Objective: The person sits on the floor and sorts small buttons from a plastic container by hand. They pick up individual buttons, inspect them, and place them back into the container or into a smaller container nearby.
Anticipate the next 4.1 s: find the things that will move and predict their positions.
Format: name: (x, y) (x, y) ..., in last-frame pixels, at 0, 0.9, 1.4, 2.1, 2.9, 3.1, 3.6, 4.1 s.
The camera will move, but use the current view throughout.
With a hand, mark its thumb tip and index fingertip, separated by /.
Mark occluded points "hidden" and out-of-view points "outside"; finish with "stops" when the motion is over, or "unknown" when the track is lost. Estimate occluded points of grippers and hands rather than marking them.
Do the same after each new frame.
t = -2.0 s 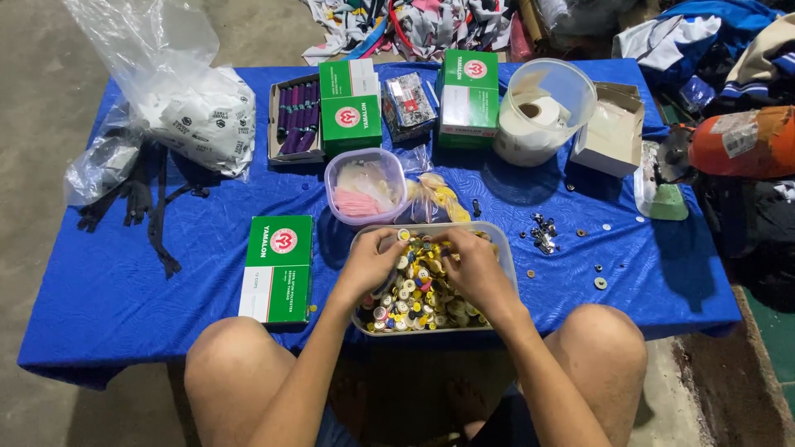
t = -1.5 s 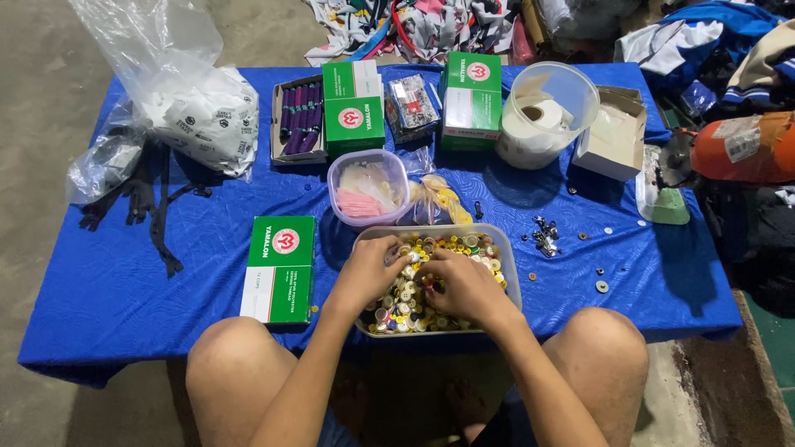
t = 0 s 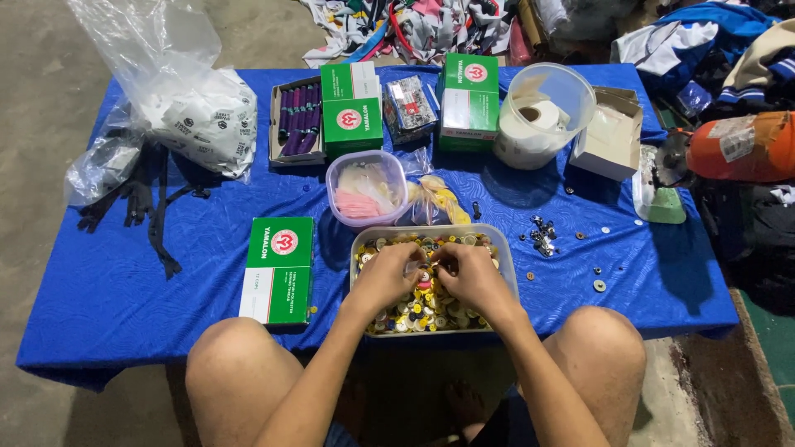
small clear plastic bag of dark buttons: (410, 268) (405, 256) (411, 260) (411, 256) hidden hidden hidden (395, 275)
left hand: (419, 275)/(421, 264) (425, 261)/(420, 237) (426, 274)/(427, 245) (435, 261)/(423, 252) (399, 241)/(388, 258) (394, 237)/(388, 252) (390, 235)/(385, 248) (399, 228)/(407, 252)
right hand: (438, 271)/(433, 262) (432, 245)/(431, 239) (429, 259)/(409, 245) (427, 254)/(403, 230) (421, 323)/(439, 251) (416, 306)/(433, 246) (416, 284)/(428, 245) (426, 278)/(426, 244)

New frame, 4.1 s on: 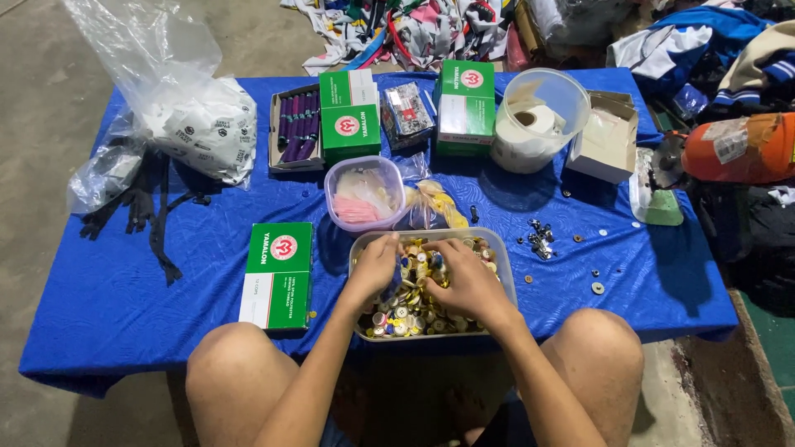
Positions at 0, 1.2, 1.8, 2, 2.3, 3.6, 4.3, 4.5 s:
small clear plastic bag of dark buttons: (393, 279) (392, 277) (394, 276) (396, 278) (397, 277) (390, 262) stops
left hand: (397, 232)/(405, 256) (399, 230)/(401, 249) (395, 227)/(404, 246) (400, 232)/(410, 248) (399, 234)/(412, 250) (408, 260)/(405, 248) stops
right hand: (423, 282)/(423, 248) (424, 276)/(425, 266) (416, 261)/(417, 256) (414, 269)/(410, 253) (414, 274)/(410, 256) (423, 279)/(421, 272) (420, 273)/(420, 269) (415, 268)/(418, 263)

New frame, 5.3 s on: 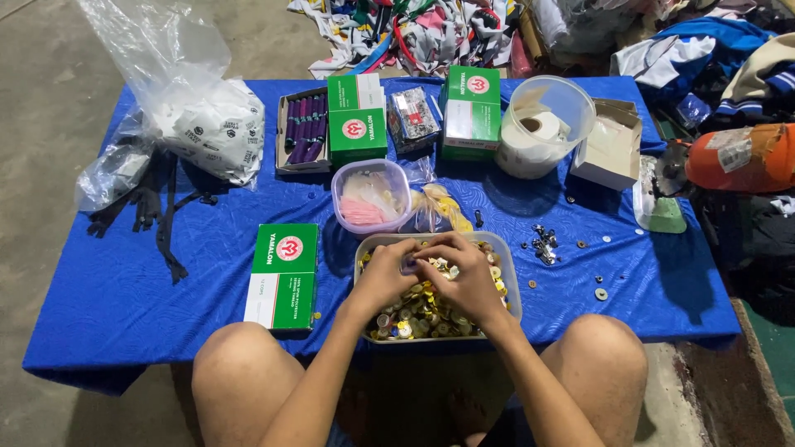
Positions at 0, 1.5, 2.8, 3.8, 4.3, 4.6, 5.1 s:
small clear plastic bag of dark buttons: (409, 264) (406, 272) (406, 268) (409, 264) (403, 261) (417, 289) (413, 278)
pink button: hidden (434, 300) (434, 263) stops
left hand: (424, 276)/(428, 259) (413, 278)/(416, 272) (421, 280)/(422, 273) (430, 277)/(436, 242) (425, 267)/(421, 259) (430, 314)/(430, 294) (430, 292)/(426, 279)
right hand: (417, 263)/(416, 257) (442, 300)/(442, 295) (443, 288)/(444, 285) (431, 260)/(431, 256) (438, 271)/(438, 268) (446, 318)/(445, 286) (439, 281)/(432, 274)

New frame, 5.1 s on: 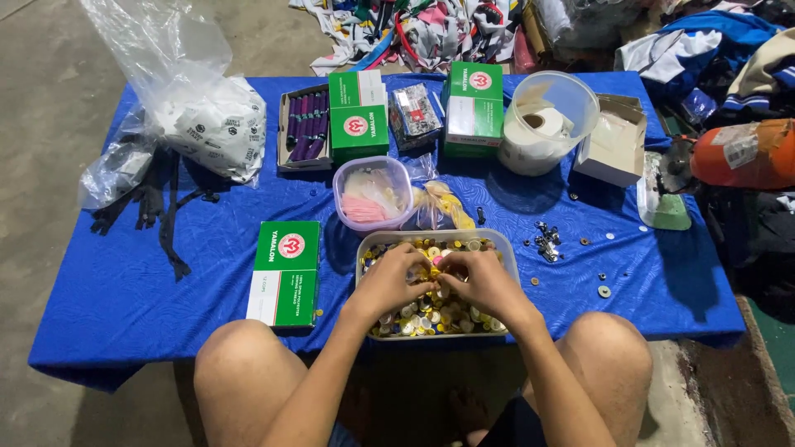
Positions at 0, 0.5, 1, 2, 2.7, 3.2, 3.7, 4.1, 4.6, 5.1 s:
small clear plastic bag of dark buttons: (415, 274) (416, 275) (412, 271) (402, 261) (420, 286) (412, 277) (406, 273) (407, 272) (404, 269) (402, 265)
left hand: (432, 289)/(428, 276) (432, 292)/(429, 277) (425, 281)/(422, 271) (422, 266)/(415, 254) (435, 312)/(432, 289) (420, 284)/(420, 277) (419, 275)/(420, 269) (421, 271)/(419, 267) (417, 262)/(414, 263) (414, 267)/(412, 260)
right hand: (441, 278)/(434, 271) (448, 278)/(443, 266) (459, 292)/(460, 280) (456, 252)/(452, 247) (464, 320)/(468, 274) (444, 287)/(454, 270) (449, 272)/(450, 262) (450, 314)/(451, 315) (450, 281)/(452, 280) (438, 285)/(436, 266)

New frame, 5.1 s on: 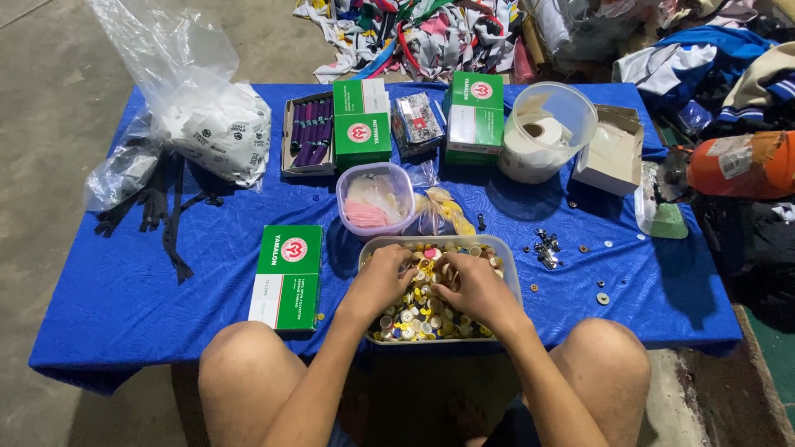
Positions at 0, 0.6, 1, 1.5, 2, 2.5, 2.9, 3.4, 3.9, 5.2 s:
small clear plastic bag of dark buttons: (404, 269) (400, 265) (413, 285) (414, 287) (408, 282) (400, 262) (400, 262) (405, 264) (414, 272) (398, 261)
left hand: (416, 272)/(414, 265) (420, 271)/(416, 266) (423, 299)/(418, 295) (423, 297)/(424, 295) (424, 287)/(426, 283) (427, 266)/(428, 256) (432, 262)/(430, 256) (429, 269)/(430, 254) (429, 286)/(435, 247) (412, 261)/(409, 246)
right hand: (439, 289)/(437, 270) (451, 271)/(445, 266) (447, 293)/(443, 287) (442, 298)/(437, 292) (435, 292)/(428, 286) (436, 266)/(435, 256) (435, 269)/(436, 259) (433, 265)/(435, 254) (425, 273)/(418, 262) (450, 267)/(441, 253)

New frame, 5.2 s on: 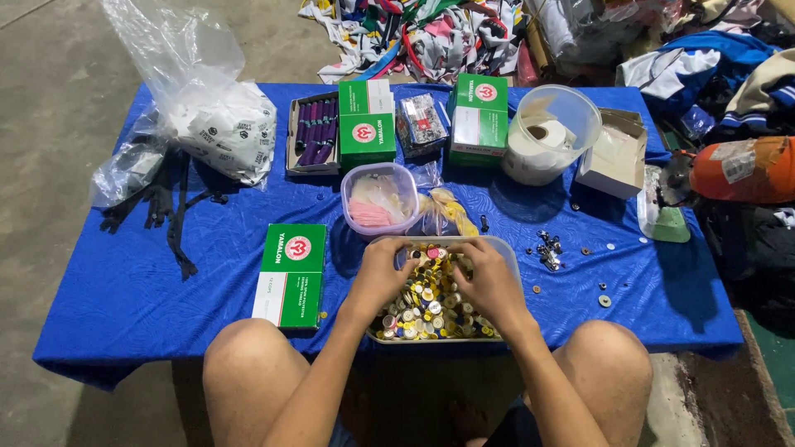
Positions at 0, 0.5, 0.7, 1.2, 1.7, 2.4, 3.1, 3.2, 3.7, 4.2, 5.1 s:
small clear plastic bag of dark buttons: (401, 261) (404, 274) (407, 280) (403, 272) (403, 292) (401, 263) (401, 263) (401, 265) (405, 276) (402, 294) (400, 264)
left hand: (416, 261)/(413, 246) (411, 286)/(402, 266) (416, 289)/(409, 281) (421, 270)/(418, 265) (431, 269)/(426, 260) (422, 265)/(414, 250) (419, 267)/(414, 257) (418, 266)/(412, 256) (422, 282)/(415, 274) (427, 277)/(423, 264) (418, 268)/(411, 257)
right hand: (453, 268)/(445, 253) (451, 293)/(444, 294) (445, 301)/(437, 299) (444, 282)/(432, 275) (437, 274)/(434, 263) (444, 277)/(433, 261) (430, 304)/(424, 299) (433, 312)/(423, 307) (437, 299)/(424, 292) (431, 284)/(428, 266) (428, 305)/(424, 299)

